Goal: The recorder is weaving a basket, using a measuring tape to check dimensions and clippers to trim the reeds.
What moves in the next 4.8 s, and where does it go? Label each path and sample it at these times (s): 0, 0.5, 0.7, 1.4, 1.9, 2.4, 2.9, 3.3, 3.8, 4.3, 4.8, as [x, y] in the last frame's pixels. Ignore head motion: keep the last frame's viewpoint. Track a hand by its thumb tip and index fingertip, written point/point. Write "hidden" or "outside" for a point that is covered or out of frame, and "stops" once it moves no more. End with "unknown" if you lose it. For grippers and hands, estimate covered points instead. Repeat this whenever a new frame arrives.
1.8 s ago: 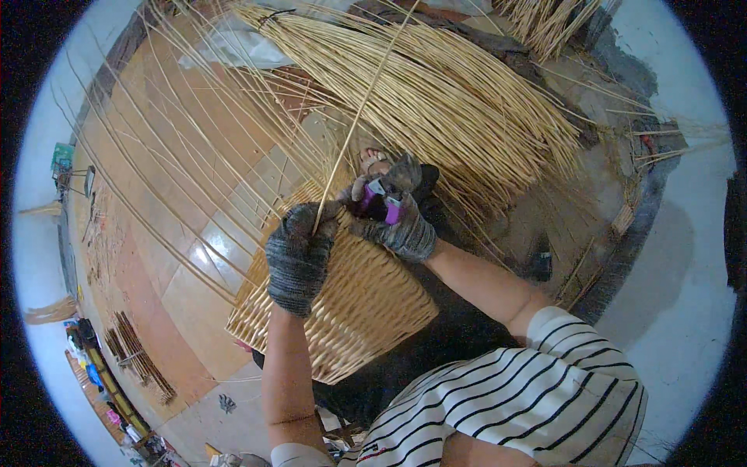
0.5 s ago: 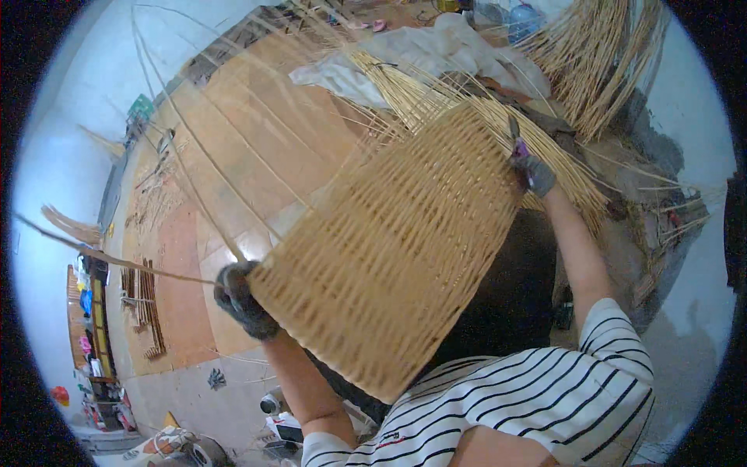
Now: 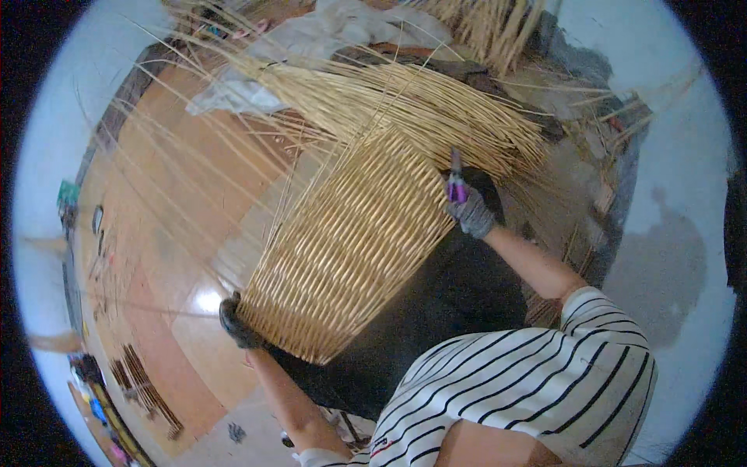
woven wicker basket: [348, 245] [375, 237] [373, 239] [371, 226] [379, 221] [380, 224] [383, 219] [384, 218] [387, 221] [382, 233] [390, 226]
purple-handled clippers: [456, 181] [491, 220] [461, 192] [436, 163] [422, 160] [413, 157] [404, 133] [405, 117] [395, 134] [380, 134] [393, 123]
thin reed offcuts: [152, 309] hidden hidden hidden [410, 129] [411, 106] [397, 96] [409, 101] [387, 88] [371, 90] [371, 85]
left hand: [230, 307]/[240, 306] [201, 281]/[197, 269] [306, 166]/[304, 151] [313, 145]/[311, 138] [370, 164]/[370, 149] [376, 151]/[365, 152] [378, 148]/[363, 155] [379, 145]/[365, 151] [380, 138]/[364, 147] [371, 148]/[369, 148] [369, 153]/[369, 147]
right hand: [445, 206]/[449, 194] [465, 228]/[470, 211] [454, 218]/[451, 204] [439, 182]/[442, 160] [425, 167]/[423, 155] [420, 169]/[420, 156] [402, 152]/[397, 130] [404, 145]/[394, 132] [403, 146]/[398, 136] [396, 151]/[387, 142] [395, 143]/[390, 129]

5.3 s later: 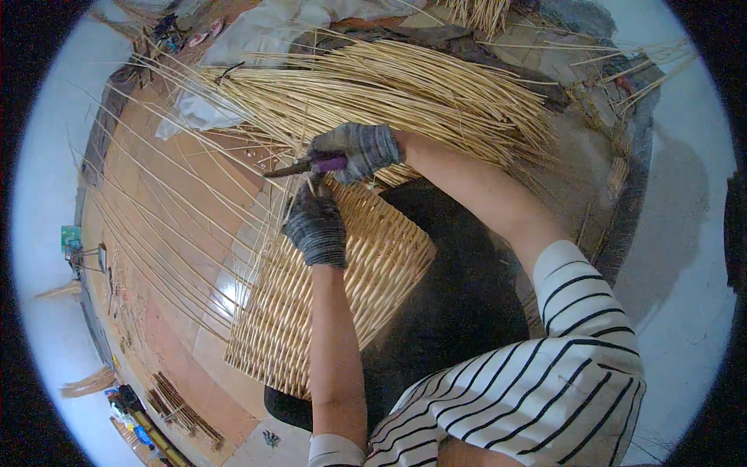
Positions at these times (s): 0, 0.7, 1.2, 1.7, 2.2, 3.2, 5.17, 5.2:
woven wicker basket: [347, 274] [325, 283] [324, 286] [325, 281] [324, 284] [328, 291] [318, 298] [314, 298]
purple-handled clippers: [312, 165] [427, 232] [372, 228] [345, 212] [341, 199] [320, 259] [280, 324] [275, 327]
thin reed offcuts: [307, 117] [297, 142] [290, 160] [299, 164] [298, 170] [249, 193] hidden hidden
left hand: [317, 189]/[311, 191] [288, 213]/[282, 208] [281, 216]/[281, 214] [291, 216]/[281, 210] [288, 216]/[275, 210] [264, 237]/[251, 229] [237, 302]/[228, 297] [233, 305]/[226, 300]
right hand: [335, 177]/[318, 163] [432, 266]/[439, 209] [385, 260]/[392, 224] [359, 243]/[371, 212] [348, 234]/[366, 222] [349, 276]/[344, 240] [302, 338]/[297, 306] [297, 341]/[291, 310]

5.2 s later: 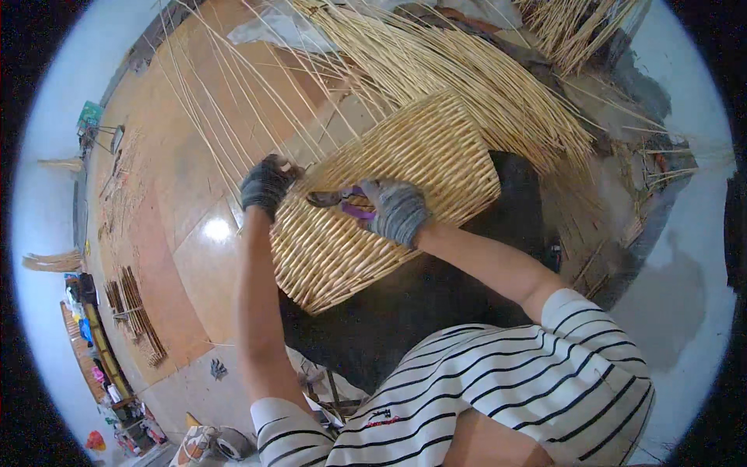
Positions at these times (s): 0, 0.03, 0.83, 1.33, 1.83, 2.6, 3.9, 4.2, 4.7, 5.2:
woven wicker basket: [379, 198] [376, 197] [376, 197] [376, 197] [382, 177] [373, 201] [414, 195] [367, 195] [333, 195] [350, 262]
purple-handled clippers: [342, 200] [336, 201] [294, 208] [307, 223] [476, 117] [522, 156] [473, 156] [550, 190] hidden hidden
blue tape measure: hidden hidden hidden hidden hidden hidden hidden [524, 257] [505, 271] [476, 290]
thin reed offcuts: hidden hidden [234, 125] [288, 382] outside hidden hidden hidden hidden hidden
left hand: [298, 170]/[286, 166] [291, 171]/[282, 167] [246, 190]/[248, 185] [197, 289]/[195, 277] [337, 457]/[343, 456] [271, 329]/[257, 318] [348, 191]/[350, 185] [296, 191]/[287, 182] [296, 214]/[264, 199] [426, 187]/[394, 144]
right hand: [360, 222]/[368, 190] [353, 223]/[361, 190] [311, 219]/[317, 193] [331, 235]/[326, 208] [480, 134]/[474, 120] [501, 172]/[504, 164] [469, 184]/[469, 167] [526, 193]/[531, 181] [482, 267]/[483, 261] [532, 281]/[528, 272]

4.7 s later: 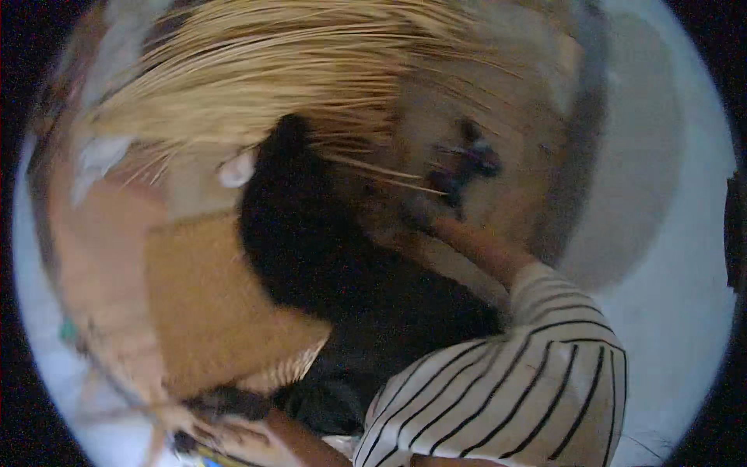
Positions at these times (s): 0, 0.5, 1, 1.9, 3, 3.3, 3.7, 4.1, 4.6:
woven wicker basket: [222, 309] [256, 390] [252, 422] [262, 291] [267, 281] [250, 324] [247, 409] [254, 423] [265, 401]
blue tape measure: [388, 276] [354, 346] [321, 411] [167, 278] [174, 292] [275, 359] [372, 291] [426, 244] [295, 393]
left hand: [202, 398]/[186, 400] [225, 336]/[175, 347] [300, 412]/[294, 397] [249, 385]/[251, 381] [246, 385]/[249, 381] [248, 406]/[245, 398] [222, 349]/[172, 346] [230, 391]/[189, 393] [216, 418]/[223, 407]
right hand: [403, 214]/[400, 206] [448, 224]/[436, 218] [314, 419]/[298, 428] [170, 311]/[160, 281] [177, 325]/[170, 301] [278, 375]/[275, 361] [329, 308]/[339, 296] [382, 248]/[371, 242] [290, 420]/[296, 399]

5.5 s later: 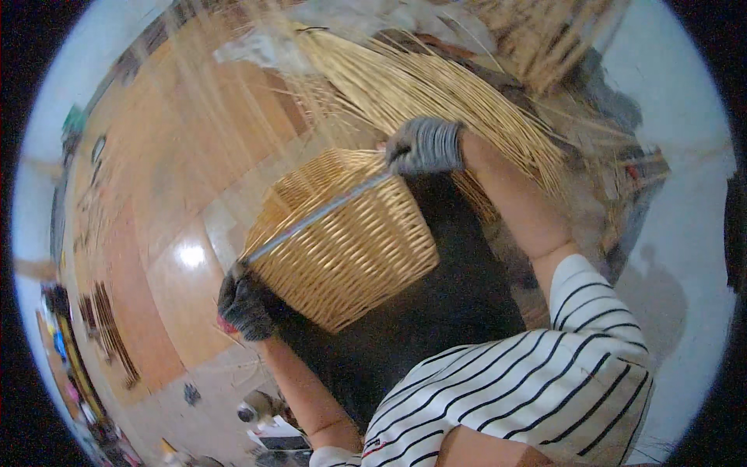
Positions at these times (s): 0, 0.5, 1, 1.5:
blue tape measure: [399, 167] [414, 152] [408, 154] [483, 193]
left hand: [244, 267]/[245, 263] [235, 270]/[238, 272] [248, 277]/[236, 268] [371, 176]/[346, 148]
right hand: [392, 170]/[392, 164] [418, 150]/[416, 144] [418, 155]/[413, 148] [466, 162]/[459, 169]

